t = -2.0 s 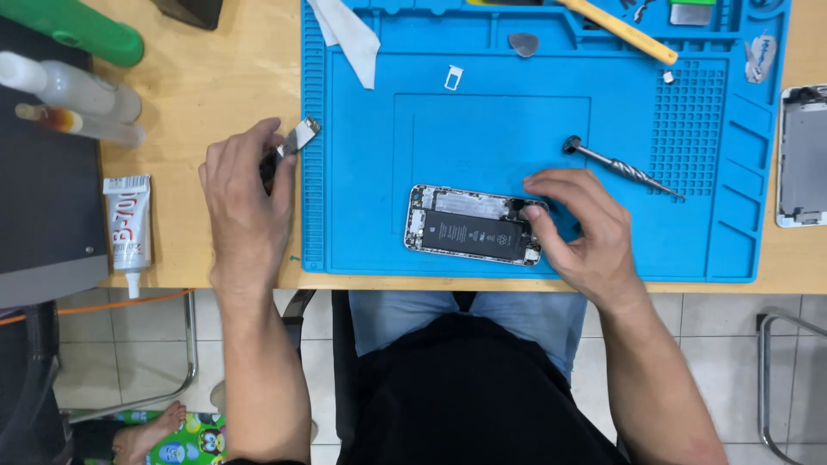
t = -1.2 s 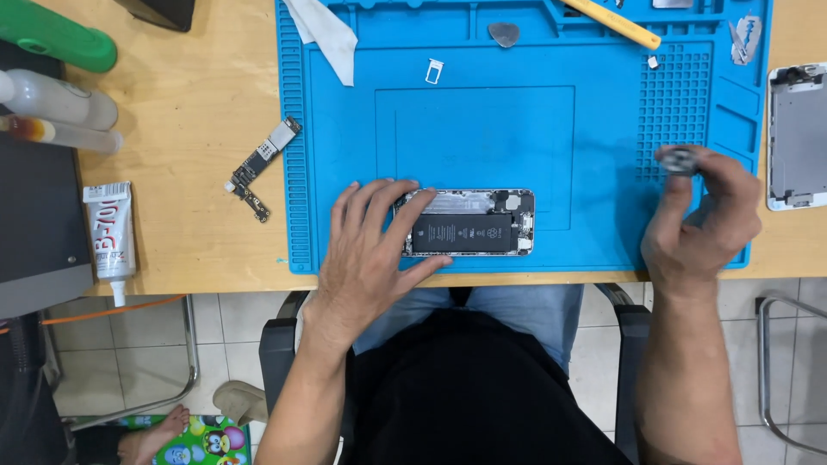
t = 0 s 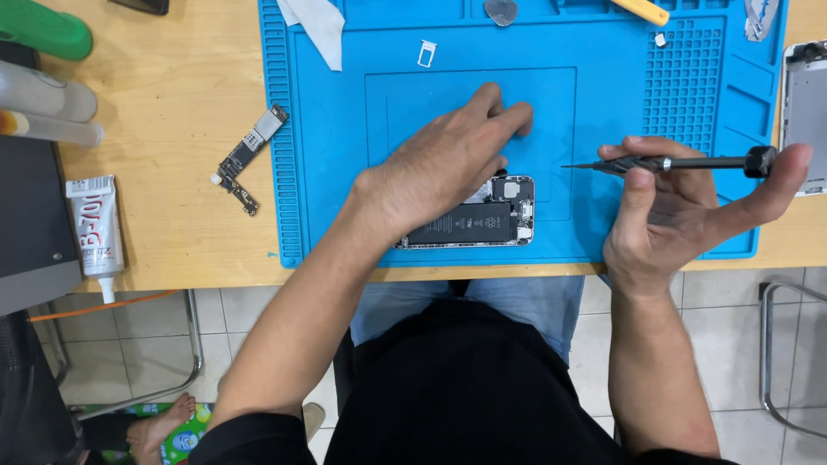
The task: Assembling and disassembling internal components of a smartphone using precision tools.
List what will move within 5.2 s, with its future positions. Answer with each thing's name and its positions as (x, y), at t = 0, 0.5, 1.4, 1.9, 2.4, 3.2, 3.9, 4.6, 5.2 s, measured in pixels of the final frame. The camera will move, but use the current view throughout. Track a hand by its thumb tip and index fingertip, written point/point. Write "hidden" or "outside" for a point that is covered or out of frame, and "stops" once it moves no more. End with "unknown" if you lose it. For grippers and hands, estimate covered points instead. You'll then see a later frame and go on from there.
precision screwdriver with spiral grip: (669, 164) (639, 166) (713, 241) (717, 214) (713, 244) (666, 211) (537, 206) (537, 210) (539, 214)
left hand: (500, 165)/(520, 137) (390, 236)/(381, 186) (414, 253)/(387, 170) (415, 245)/(394, 180) (416, 245)/(396, 181) (452, 246)/(443, 197) (458, 247)/(440, 185) (450, 252)/(424, 187) (432, 248)/(405, 201)
right hand: (646, 160)/(794, 163) (638, 168)/(736, 173) (696, 190)/(694, 234) (738, 251)/(669, 212) (685, 191)/(688, 245) (630, 184)/(645, 218) (497, 253)/(554, 208) stops

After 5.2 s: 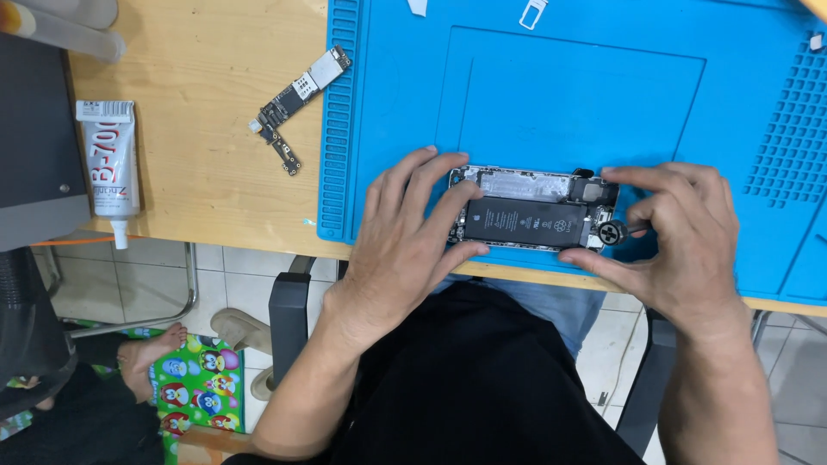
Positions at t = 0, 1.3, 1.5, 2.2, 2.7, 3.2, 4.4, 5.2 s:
opened smartphone body with battery: (532, 209) (563, 213) (569, 209) (584, 201) (585, 201) (605, 199) (592, 203) (596, 202)
precision screwdriver with spiral grip: (625, 230) (784, 280) (799, 277) (638, 224) (635, 224) (664, 215) (640, 193) (637, 218)
left hand: (492, 246)/(474, 190) (526, 261)/(486, 189) (544, 262)/(510, 192) (554, 249)/(595, 173) (554, 247)/(599, 173) (569, 245)/(576, 177) (568, 249)/(564, 183) (571, 253)/(568, 179)
right hand: (559, 258)/(634, 225) (780, 274)/(778, 241) (797, 295)/outside (648, 249)/(654, 256) (643, 244)/(651, 253) (639, 232)/(683, 218) (659, 227)/(656, 188) (677, 235)/(666, 235)

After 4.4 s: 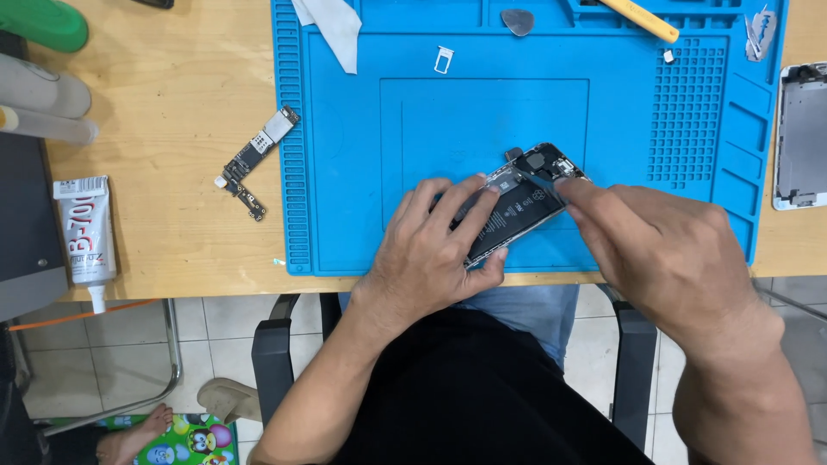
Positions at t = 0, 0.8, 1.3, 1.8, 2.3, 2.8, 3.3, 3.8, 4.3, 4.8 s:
precision screwdriver with spiral grip: (550, 187) (552, 208) (553, 200) (552, 200) (547, 200) (544, 204) (544, 203) (545, 203) (536, 203) (528, 192)
right hand: (573, 213)/(560, 181) (585, 217)/(577, 219) (579, 208)/(575, 210) (582, 208)/(575, 210) (576, 203)/(565, 205) (567, 226)/(562, 212) (565, 219)/(563, 210) (566, 219)/(563, 209) (544, 232)/(560, 215) (564, 229)/(544, 187)

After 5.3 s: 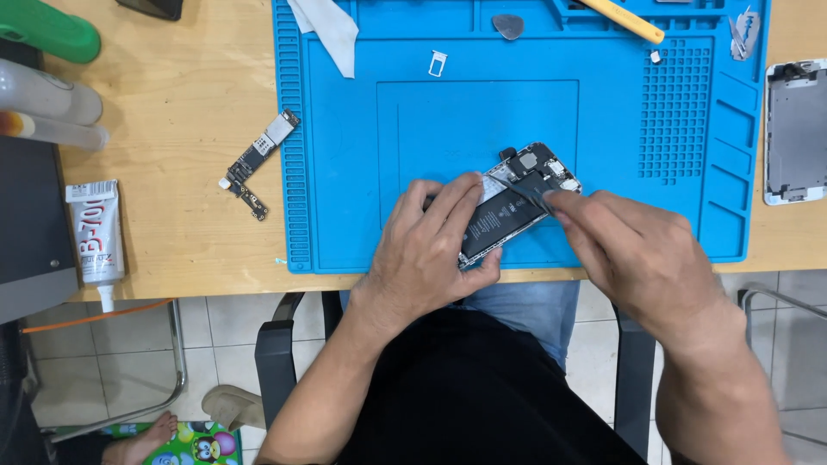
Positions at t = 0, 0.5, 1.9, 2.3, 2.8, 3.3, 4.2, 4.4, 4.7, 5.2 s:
opened smartphone body with battery: (510, 203) (512, 205) (515, 168) (515, 168) (515, 168) (515, 168) (515, 168) (515, 168) (503, 200) (511, 200)
precision screwdriver with spiral grip: (534, 198) (593, 227) outside outside outside outside outside (804, 179) (695, 194) (652, 197)
left hand: (502, 245)/(478, 183) (503, 204)/(509, 190) (654, 141)/(678, 163) (662, 153)/(684, 170) (660, 152)/(690, 167) (663, 160)/(680, 174) (688, 223)/(711, 216) (533, 238)/(537, 222) (476, 211)/(487, 183) (490, 205)/(493, 183)
right hand: (559, 225)/(550, 197) (620, 227)/(607, 214) outside outside outside outside outside outside/(815, 260) (737, 223)/(723, 207) (689, 210)/(673, 203)

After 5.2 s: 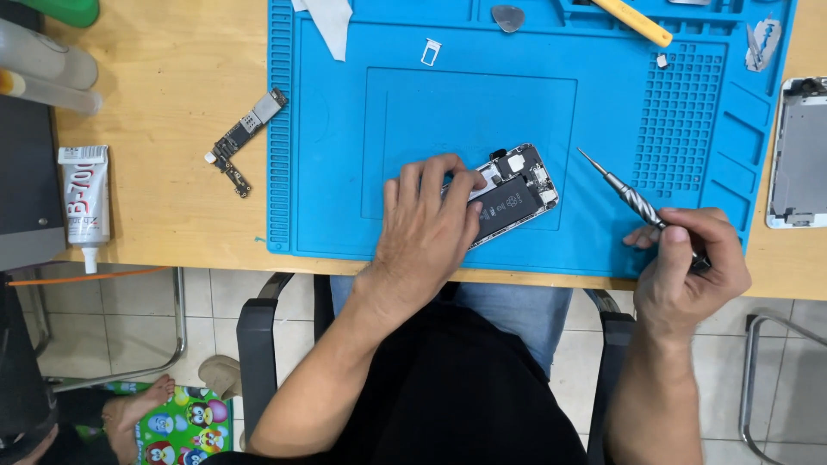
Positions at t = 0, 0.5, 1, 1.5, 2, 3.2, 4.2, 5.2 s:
opened smartphone body with battery: (498, 200) (499, 201) (503, 204) (473, 213) stops
L-shaped phone logic board: (240, 136) (240, 136) (240, 136) (240, 136) (240, 136) (255, 133) (737, 165) (667, 171)
precision screwdriver with spiral grip: (642, 209) (642, 214) outside outside outside outside outside outside
left hand: (474, 204)/(477, 181) (482, 185)/(478, 182) (503, 180)/(498, 185) (677, 170)/(696, 176) (492, 253)/(455, 169) (257, 149)/(244, 126) (763, 140)/(787, 124) (671, 128)/(680, 133)
right hand: (678, 226)/(664, 217) (680, 228)/(664, 222) outside outside outside outside outside outside

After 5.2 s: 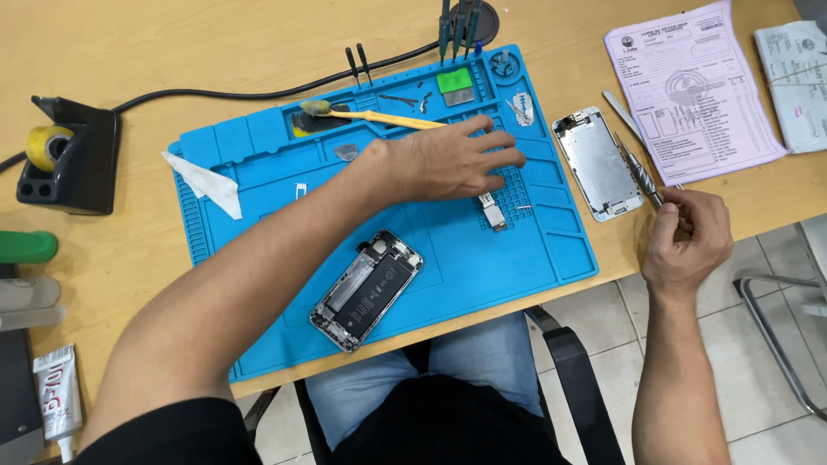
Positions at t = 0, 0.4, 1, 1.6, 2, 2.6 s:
L-shaped phone logic board: (490, 207) (487, 181) stops
left hand: (482, 177)/(491, 178) (458, 169)/(451, 139) (445, 162)/(431, 141) (336, 142)/(332, 147) (302, 194)/(301, 183) (534, 160)/(545, 170)

